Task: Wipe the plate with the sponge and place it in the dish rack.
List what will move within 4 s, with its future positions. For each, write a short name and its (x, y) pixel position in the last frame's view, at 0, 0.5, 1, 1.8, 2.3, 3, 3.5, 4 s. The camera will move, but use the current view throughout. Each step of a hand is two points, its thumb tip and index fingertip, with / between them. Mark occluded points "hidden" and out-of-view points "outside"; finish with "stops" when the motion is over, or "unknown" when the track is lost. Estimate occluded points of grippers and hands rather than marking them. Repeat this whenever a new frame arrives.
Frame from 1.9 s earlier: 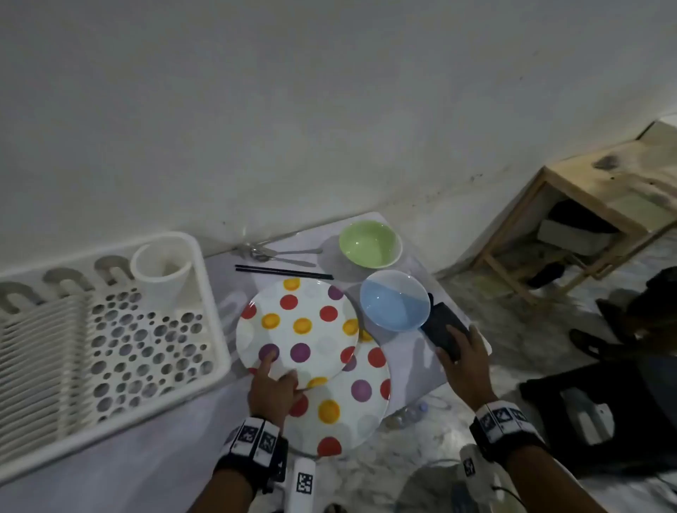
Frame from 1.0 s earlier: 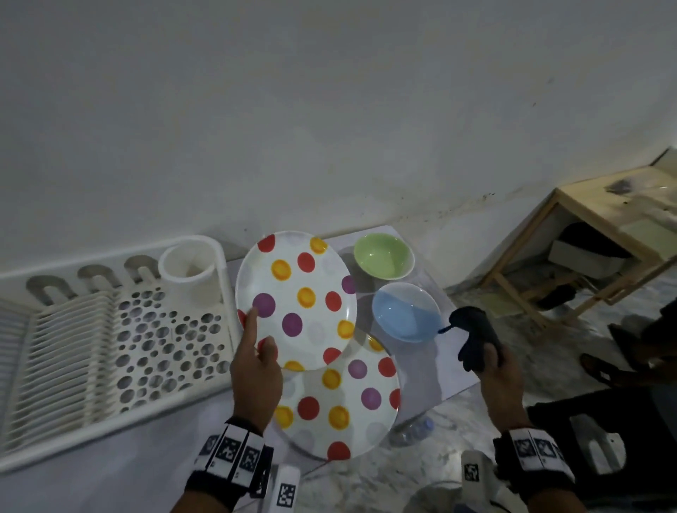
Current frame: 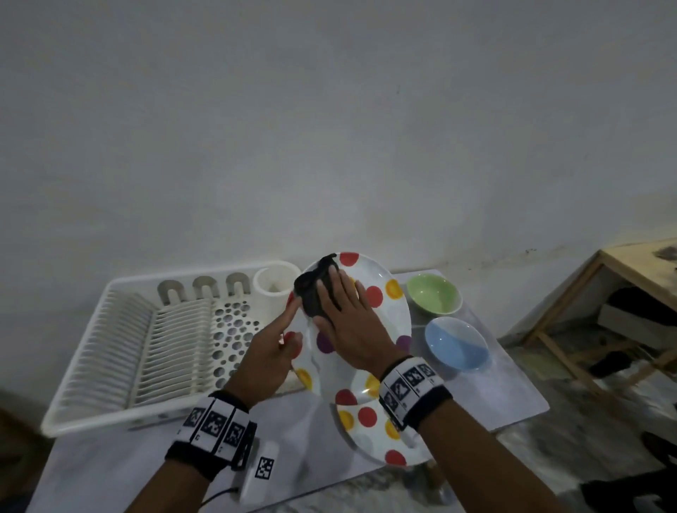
white polka-dot plate: (350, 326) (343, 302) (312, 273) (329, 283) (311, 318) (322, 309) (296, 287) (293, 261)
black sponge cloth: (315, 286) (341, 266) (309, 276) (312, 317) (324, 285) (283, 252) (350, 225) (259, 280)
left hand: (300, 333)/(303, 292) (295, 303)/(288, 265) (258, 286)/(248, 251) (283, 290)/(269, 260) (279, 280)/(272, 289) (274, 281)/(269, 249) (243, 264)/(232, 239) (233, 250)/(224, 230)
right hand: (320, 313)/(320, 283) (340, 289)/(348, 262) (322, 302)/(318, 272) (317, 342)/(317, 305) (329, 296)/(323, 267) (282, 281)/(288, 240) (344, 245)/(357, 216) (266, 314)/(258, 276)

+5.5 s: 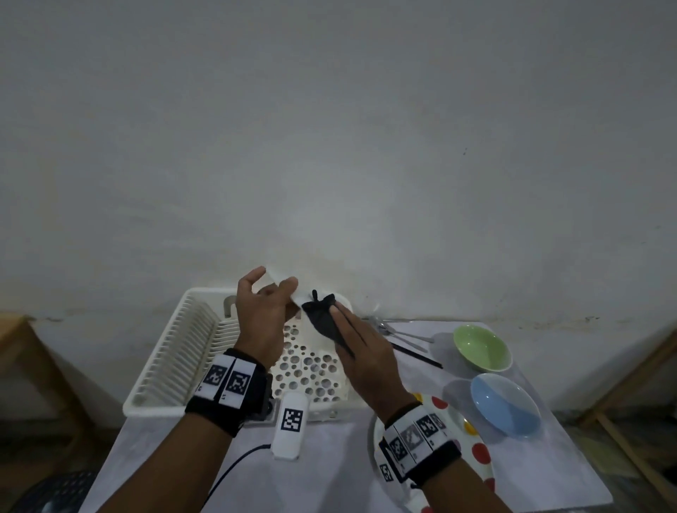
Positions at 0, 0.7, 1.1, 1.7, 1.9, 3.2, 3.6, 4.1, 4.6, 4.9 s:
white polka-dot plate: (299, 299) (263, 361) (240, 306) (241, 293) (241, 294) (229, 301) stops
white polka-dot plate: (439, 455) (439, 455) (439, 455) (439, 455) (439, 455) (427, 458) (410, 461) (411, 456) (418, 417) (404, 376)
black sponge cloth: (324, 317) (322, 295) (331, 289) (326, 308) (324, 309) (457, 397) (493, 435) (487, 425) (416, 354) (423, 310)
left hand: (296, 280)/(269, 267) (227, 305)/(230, 275) (216, 268)/(222, 251) (235, 266)/(246, 258) (237, 267)/(245, 262) (404, 444)/(402, 423) (386, 461)/(390, 427) (394, 407)/(400, 389) (397, 359)/(409, 347) (380, 321)/(386, 304)
right hand: (333, 335)/(335, 305) (323, 311)/(319, 284) (333, 292)/(328, 273) (329, 308)/(325, 291) (326, 309)/(322, 294) (456, 394)/(452, 373) (493, 436)/(491, 414) (487, 424)/(484, 403) (415, 372)/(420, 345) (417, 339)/(419, 305)

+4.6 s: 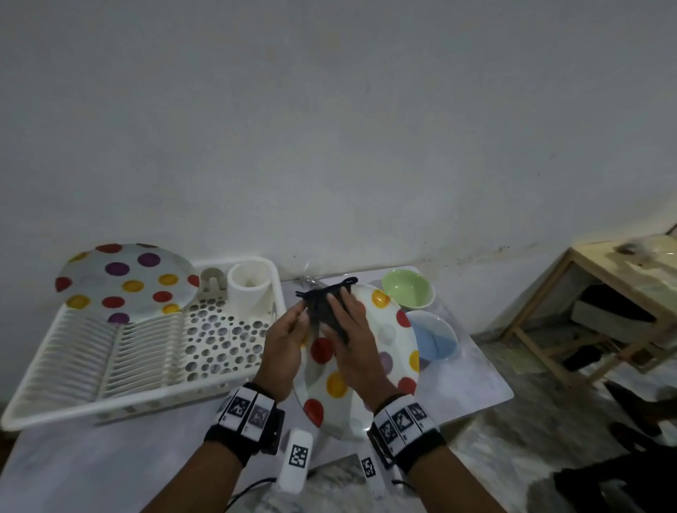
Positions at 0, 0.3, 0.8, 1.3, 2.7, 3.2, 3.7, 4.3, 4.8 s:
white polka-dot plate: (355, 362) (338, 326) (329, 311) (316, 293) (299, 293) (307, 322) (315, 296) (298, 280) (282, 254)
black sponge cloth: (326, 305) (327, 260) (314, 274) (286, 290) (315, 280) (367, 247) (269, 248) (309, 255) (261, 280)
left hand: (306, 313)/(317, 299) (280, 277)/(286, 258) (271, 268)/(276, 249) (248, 256)/(256, 239) (240, 240)/(247, 268) (257, 290)/(252, 260) (253, 264)/(252, 239) (236, 255)/(230, 238) (207, 232)/(204, 218)
right hand: (324, 322)/(330, 295) (322, 289)/(324, 255) (307, 300)/(312, 266) (298, 318)/(287, 286) (321, 288)/(317, 263) (368, 254)/(383, 229) (260, 280)/(263, 238) (297, 272)/(310, 243) (261, 309)/(254, 276)

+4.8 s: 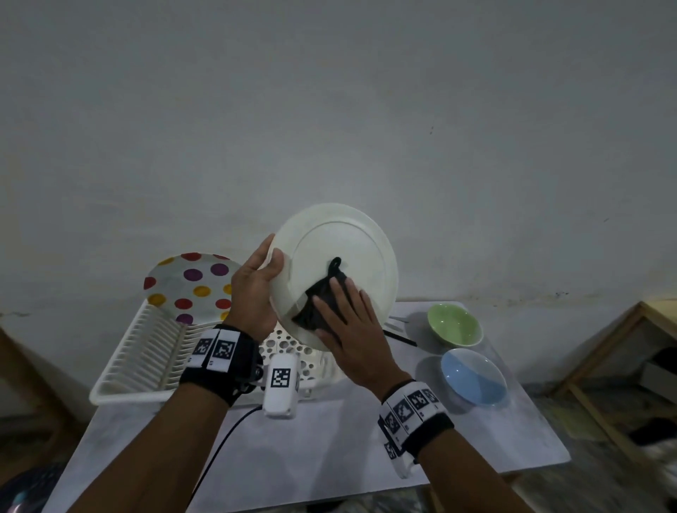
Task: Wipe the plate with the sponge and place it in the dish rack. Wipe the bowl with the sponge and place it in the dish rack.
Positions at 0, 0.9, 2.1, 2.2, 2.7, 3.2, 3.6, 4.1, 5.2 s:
white polka-dot plate: (332, 276) (317, 285) (253, 326) (233, 309) (209, 298) (207, 306) (208, 306) (196, 305) (196, 305)
black sponge cloth: (323, 299) (314, 317) (310, 285) (314, 281) (302, 286) (296, 294) (291, 300) (354, 327) (496, 365)
left hand: (284, 251)/(280, 239) (275, 270)/(267, 256) (193, 287)/(194, 257) (178, 272)/(180, 243) (185, 265)/(205, 252) (188, 265)/(198, 255) (180, 281)/(187, 259) (253, 297)/(261, 286) (443, 379)/(445, 359)
right hand: (320, 326)/(318, 295) (310, 336)/(313, 302) (306, 287)/(304, 264) (309, 281)/(311, 257) (304, 272)/(300, 263) (295, 285)/(291, 274) (291, 291)/(287, 280) (357, 316)/(355, 303) (500, 355)/(497, 346)

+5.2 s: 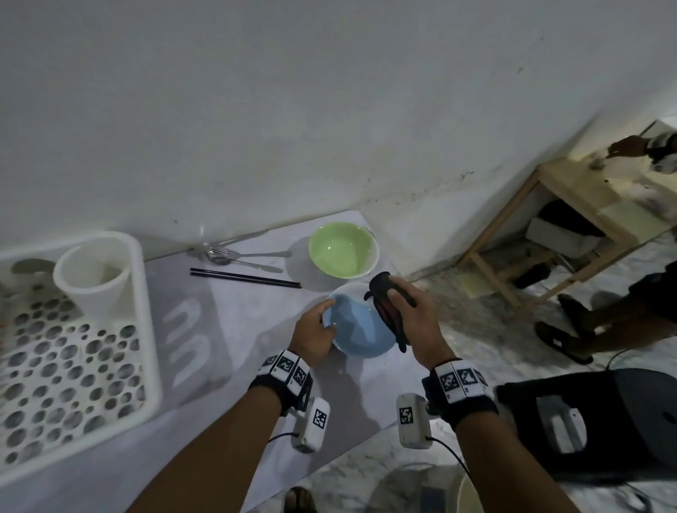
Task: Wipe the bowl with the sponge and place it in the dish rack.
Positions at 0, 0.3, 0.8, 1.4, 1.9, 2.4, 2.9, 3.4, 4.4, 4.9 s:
black sponge cloth: (388, 305) (332, 325) (263, 385) (291, 354) (264, 344) (281, 352) (267, 409) (305, 373) (279, 351) (229, 344)
blue bowl: (360, 320) (325, 352) (288, 378) (287, 390) (288, 390) (283, 393) (285, 381) (278, 398) (253, 400) (157, 389)
left hand: (330, 332)/(333, 302) (294, 357)/(299, 326) (249, 384)/(259, 357) (249, 390)/(259, 365) (252, 388)/(255, 365) (247, 393)/(256, 366) (241, 393)/(254, 366) (246, 404)/(243, 377) (242, 387)/(250, 359) (102, 383)/(111, 342)
right hand: (393, 292)/(389, 280) (332, 321)/(329, 306) (264, 411)/(257, 382) (307, 373)/(287, 350) (274, 364)/(252, 341) (304, 376)/(280, 354) (253, 437)/(257, 399) (302, 392)/(301, 363) (280, 375)/(285, 330) (237, 358)/(234, 317)

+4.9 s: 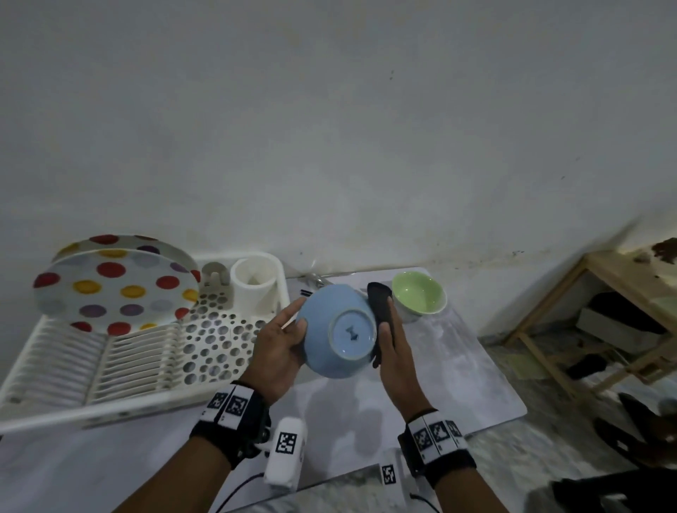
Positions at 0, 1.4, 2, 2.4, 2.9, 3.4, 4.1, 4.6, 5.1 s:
black sponge cloth: (380, 312) (295, 310) (333, 310) (326, 308) (346, 318) (450, 316) (442, 309) (389, 360) (341, 398)
blue bowl: (337, 330) (249, 331) (244, 335) (243, 355) stops
green bowl: (419, 293) (419, 293) (419, 293) (419, 293) (419, 293) (419, 293) (414, 316) (375, 380) (365, 395)
left hand: (308, 320)/(310, 301) (220, 317)/(227, 299) (237, 309)/(237, 302) (219, 337)/(225, 335) (283, 307)/(288, 302) (396, 296)/(400, 289) (390, 326)/(401, 307) (348, 389)/(363, 365) (324, 409)/(337, 387)
right hand: (383, 322)/(386, 295) (294, 295)/(277, 291) (333, 302)/(323, 289) (324, 301)/(316, 287) (345, 313)/(337, 299) (450, 311)/(445, 294) (444, 305)/(437, 295) (389, 360)/(382, 347) (334, 418)/(332, 399)

